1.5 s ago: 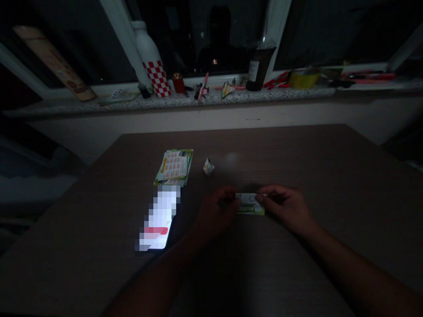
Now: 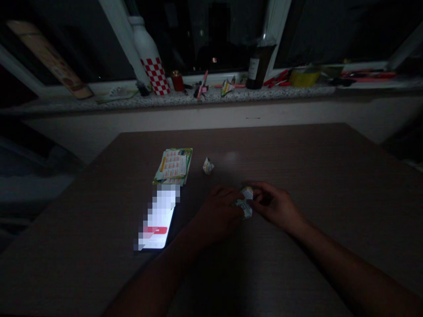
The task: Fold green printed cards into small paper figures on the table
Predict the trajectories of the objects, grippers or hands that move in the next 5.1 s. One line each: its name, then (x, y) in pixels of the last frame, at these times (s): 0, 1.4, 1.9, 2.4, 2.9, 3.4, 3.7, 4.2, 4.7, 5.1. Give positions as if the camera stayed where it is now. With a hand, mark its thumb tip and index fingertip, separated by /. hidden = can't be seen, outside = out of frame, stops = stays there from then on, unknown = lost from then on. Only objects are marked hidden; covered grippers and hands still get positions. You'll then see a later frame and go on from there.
left hand: (241, 218)/(248, 215) (242, 206)/(239, 208) (241, 207)/(237, 207) (242, 206)/(236, 206) (242, 205)/(236, 205) (243, 205)/(237, 205) (243, 206)/(237, 207) (249, 207)/(237, 206) (247, 205)/(236, 207) (246, 206)/(235, 206)
right hand: (250, 202)/(247, 187) (253, 212)/(249, 207) (253, 215)/(249, 207) (254, 215)/(246, 204) (255, 215)/(244, 203) stops

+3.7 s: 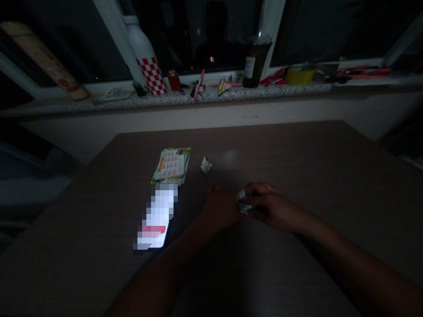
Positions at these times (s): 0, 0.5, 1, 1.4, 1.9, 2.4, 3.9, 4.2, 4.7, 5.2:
left hand: (239, 203)/(233, 204) (245, 205)/(234, 204) (243, 202)/(232, 204) (241, 203)/(232, 204) (248, 210)/(233, 205) (238, 203)/(232, 204) (239, 204)/(232, 205) (239, 203)/(232, 205) (247, 211)/(232, 206) (239, 207)/(229, 205)

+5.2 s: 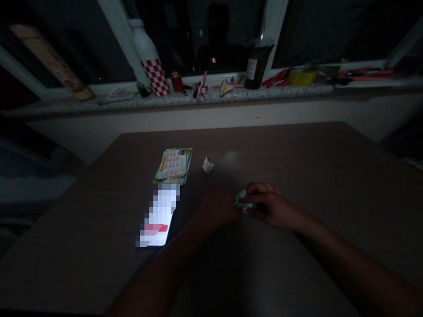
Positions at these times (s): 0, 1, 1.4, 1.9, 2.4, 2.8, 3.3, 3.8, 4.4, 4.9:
green printed paper card: (242, 202) (242, 202) (240, 201) (243, 201) (245, 199) (247, 197) (250, 197) (247, 196) (249, 198) (244, 202)
left hand: (240, 206)/(231, 204) (232, 207)/(228, 208) (222, 205)/(220, 206) (239, 214)/(241, 203) (240, 202)/(241, 202) (246, 206)/(245, 205) (246, 204)/(245, 205) (230, 196)/(230, 196) (232, 201)/(236, 194) (241, 215)/(246, 199)
right hand: (251, 211)/(240, 203) (250, 212)/(240, 202) (250, 212)/(240, 202) (249, 212)/(239, 204) (253, 205)/(250, 204) (252, 208)/(250, 207) (253, 209)/(252, 210) (261, 201)/(261, 205) (252, 188)/(246, 183) (250, 211)/(243, 202)

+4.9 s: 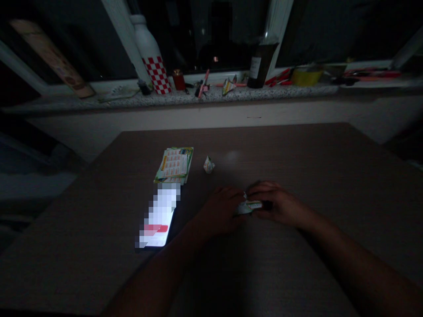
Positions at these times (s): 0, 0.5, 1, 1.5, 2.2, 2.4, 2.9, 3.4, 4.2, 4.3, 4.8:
green printed paper card: (248, 204) (245, 204) (246, 204) (247, 204) (246, 204) (247, 203) (247, 203) (247, 204) (248, 203) (248, 203) (236, 200)
left hand: (245, 219)/(250, 201) (241, 216)/(246, 205) (241, 210)/(246, 207) (244, 208)/(246, 203) (240, 203)/(241, 201) (240, 203)/(241, 201) (241, 204)/(242, 201) (240, 204)/(240, 201) (252, 204)/(239, 200) (249, 204)/(238, 200) (229, 201)/(223, 201)
right hand: (254, 214)/(247, 204) (253, 215)/(245, 204) (252, 214)/(244, 205) (251, 205)/(246, 204) (248, 202)/(245, 200) (247, 204)/(243, 199) (245, 204)/(244, 198) (251, 203)/(246, 198) (255, 203)/(246, 198) stops

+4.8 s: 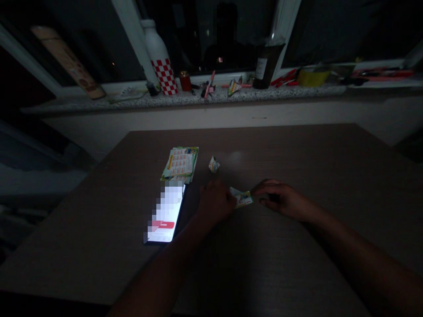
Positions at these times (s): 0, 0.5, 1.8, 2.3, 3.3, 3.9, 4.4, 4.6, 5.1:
green printed paper card: (241, 198) (251, 203) (249, 199) (248, 196) (246, 196) (247, 197) stops
left hand: (233, 199)/(228, 199) (248, 204)/(243, 202) (244, 205)/(241, 198) (246, 199)/(243, 192) (251, 197)/(251, 196) (252, 197)/(251, 199) (255, 199)/(253, 201) (256, 201)/(255, 202) (252, 200)/(253, 199)
right hand: (260, 201)/(251, 196) (251, 204)/(244, 194) (253, 205)/(246, 190) (258, 203)/(255, 198) (262, 197)/(264, 190) (261, 197)/(257, 192) (263, 198)/(261, 203) (263, 197)/(267, 208) (279, 186)/(273, 209)

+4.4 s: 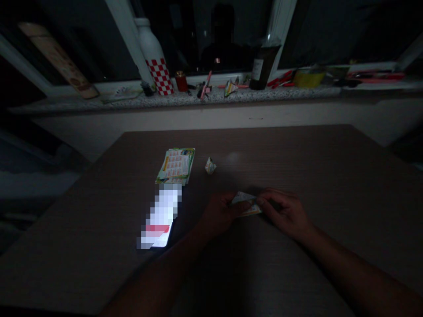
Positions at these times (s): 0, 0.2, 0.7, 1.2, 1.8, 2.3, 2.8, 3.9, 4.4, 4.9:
green printed paper card: (246, 204) (247, 204) (246, 204) (247, 201) (255, 201) (256, 199) (259, 200) (258, 201) stops
left hand: (251, 204)/(250, 206) (253, 206)/(252, 206) (248, 205)/(249, 203) (249, 203)/(246, 204) (245, 198)/(244, 194) (242, 200)/(242, 199) (247, 201)/(244, 198) (246, 200)/(243, 210) (247, 199)/(244, 210) (246, 200)/(238, 216)
right hand: (259, 202)/(257, 207) (259, 202)/(264, 213) (276, 190)/(270, 213) (262, 198)/(264, 208) (257, 200)/(254, 202) (256, 203)/(251, 199) (257, 202)/(254, 203) (255, 203)/(253, 207) stops

